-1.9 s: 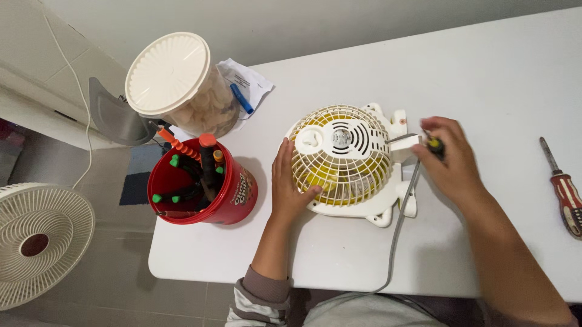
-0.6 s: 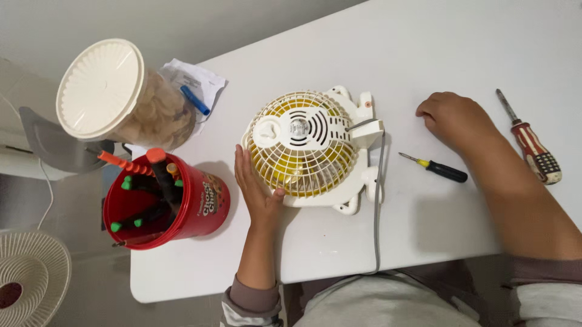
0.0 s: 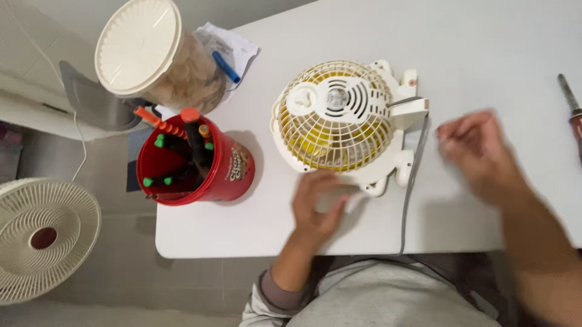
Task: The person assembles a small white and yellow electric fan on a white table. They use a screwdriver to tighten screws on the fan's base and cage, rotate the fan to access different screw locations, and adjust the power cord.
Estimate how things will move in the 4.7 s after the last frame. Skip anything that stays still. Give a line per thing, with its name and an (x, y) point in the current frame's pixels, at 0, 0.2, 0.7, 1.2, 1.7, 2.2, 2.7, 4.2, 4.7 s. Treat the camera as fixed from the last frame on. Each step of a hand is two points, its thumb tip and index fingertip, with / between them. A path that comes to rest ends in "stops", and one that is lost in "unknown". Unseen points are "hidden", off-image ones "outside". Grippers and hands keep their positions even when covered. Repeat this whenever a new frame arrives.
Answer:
small white and yellow electric fan: (341, 123) (341, 123) (341, 123) (341, 123) (346, 125) (347, 128) (348, 127) (353, 135) (355, 130)
small metal screw: (442, 138) (379, 196) (367, 197) (374, 188) (385, 190) (390, 191) (395, 186) hidden hidden
left hand: (347, 194)/(336, 177) (377, 207)/(373, 194) (360, 204)/(358, 198) (283, 157)/(284, 156) (302, 168)/(306, 166) (304, 175)/(309, 172) (308, 179)/(312, 176) (326, 181)/(319, 169) (326, 179)/(321, 167)
right hand: (446, 147)/(455, 134) (389, 197)/(392, 186) (373, 198)/(374, 189) (380, 191)/(377, 184) (389, 190)/(387, 186) (394, 192)/(392, 185) (398, 194)/(397, 182) (356, 192)/(346, 182) (349, 186)/(353, 187)

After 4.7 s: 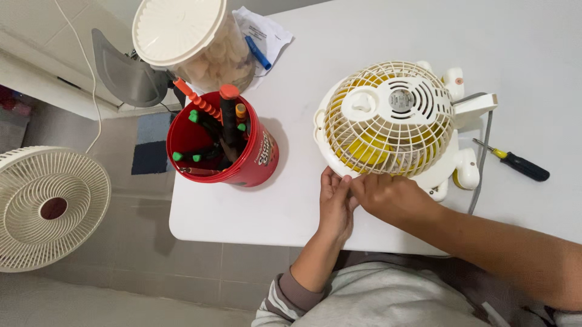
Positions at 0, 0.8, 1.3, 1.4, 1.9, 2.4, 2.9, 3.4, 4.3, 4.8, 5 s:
small white and yellow electric fan: (391, 125) (389, 125) (385, 124) (383, 122) (382, 107) stops
black and yellow screwdriver: (514, 161) (514, 161) (514, 161) (514, 161) (514, 161) (521, 159) (550, 133) (415, 143) (394, 153) stops
left hand: (346, 175)/(340, 162) (345, 175)/(339, 163) (345, 175)/(338, 162) (345, 175)/(337, 161) (355, 163)/(349, 147) (355, 163)/(348, 148) (363, 163)/(351, 141) (366, 164)/(349, 141) (363, 162)/(351, 141) stops
right hand: (371, 184)/(376, 185) (375, 191)/(365, 179) (378, 193)/(360, 176) (377, 193)/(359, 176) (382, 175)/(370, 158) (517, 170)/(543, 145) (535, 141)/(566, 131) (409, 151)/(437, 122) (388, 166)/(406, 140) (388, 167)/(408, 143) (385, 168)/(404, 144)

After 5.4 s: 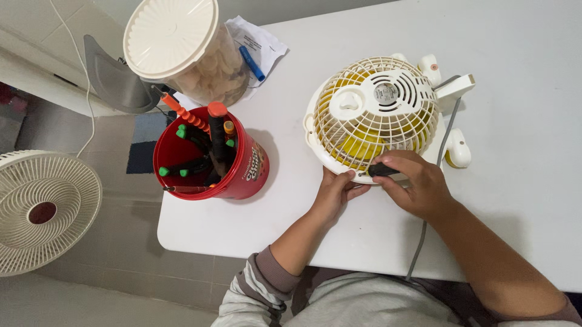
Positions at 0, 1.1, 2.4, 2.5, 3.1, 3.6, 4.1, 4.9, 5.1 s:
black and yellow screwdriver: (379, 170) (367, 168) (369, 172) stops
right hand: (374, 181)/(387, 159) (369, 178)/(376, 163) (357, 182)/(368, 163) (370, 182)/(374, 167) (359, 179)/(369, 164) (362, 181)/(376, 165) (366, 179)/(369, 170) (365, 180)/(369, 164) (372, 180)/(371, 166)

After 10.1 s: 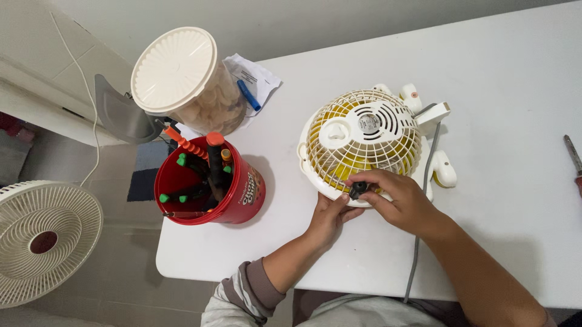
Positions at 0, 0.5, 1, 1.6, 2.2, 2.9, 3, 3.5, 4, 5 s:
left hand: (345, 195)/(343, 178) (345, 193)/(344, 177) (345, 194)/(347, 179) (347, 194)/(345, 178) (351, 194)/(348, 181) (348, 195)/(349, 182) (349, 194)/(350, 181) (349, 193)/(350, 182) (349, 194)/(346, 180) (358, 198)/(350, 181)
right hand: (362, 198)/(353, 177) (361, 198)/(354, 179) (358, 198)/(358, 177) (386, 195)/(355, 181) (378, 183)/(375, 177) (373, 196)/(374, 192) (373, 196)/(373, 193) (370, 198)/(371, 193) (369, 191)/(365, 181) (366, 205)/(369, 200)

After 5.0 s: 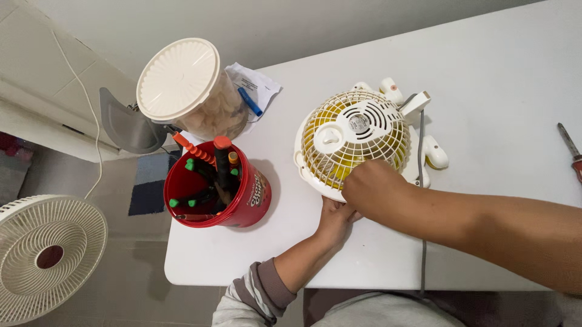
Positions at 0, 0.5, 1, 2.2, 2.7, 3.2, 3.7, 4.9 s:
right hand: (370, 201)/(373, 197) (362, 194)/(363, 189) (378, 186)/(381, 183) (366, 194)/(348, 178) (377, 177)/(373, 171) (377, 182)/(380, 178) (374, 192)/(376, 186) (373, 188)/(376, 184)

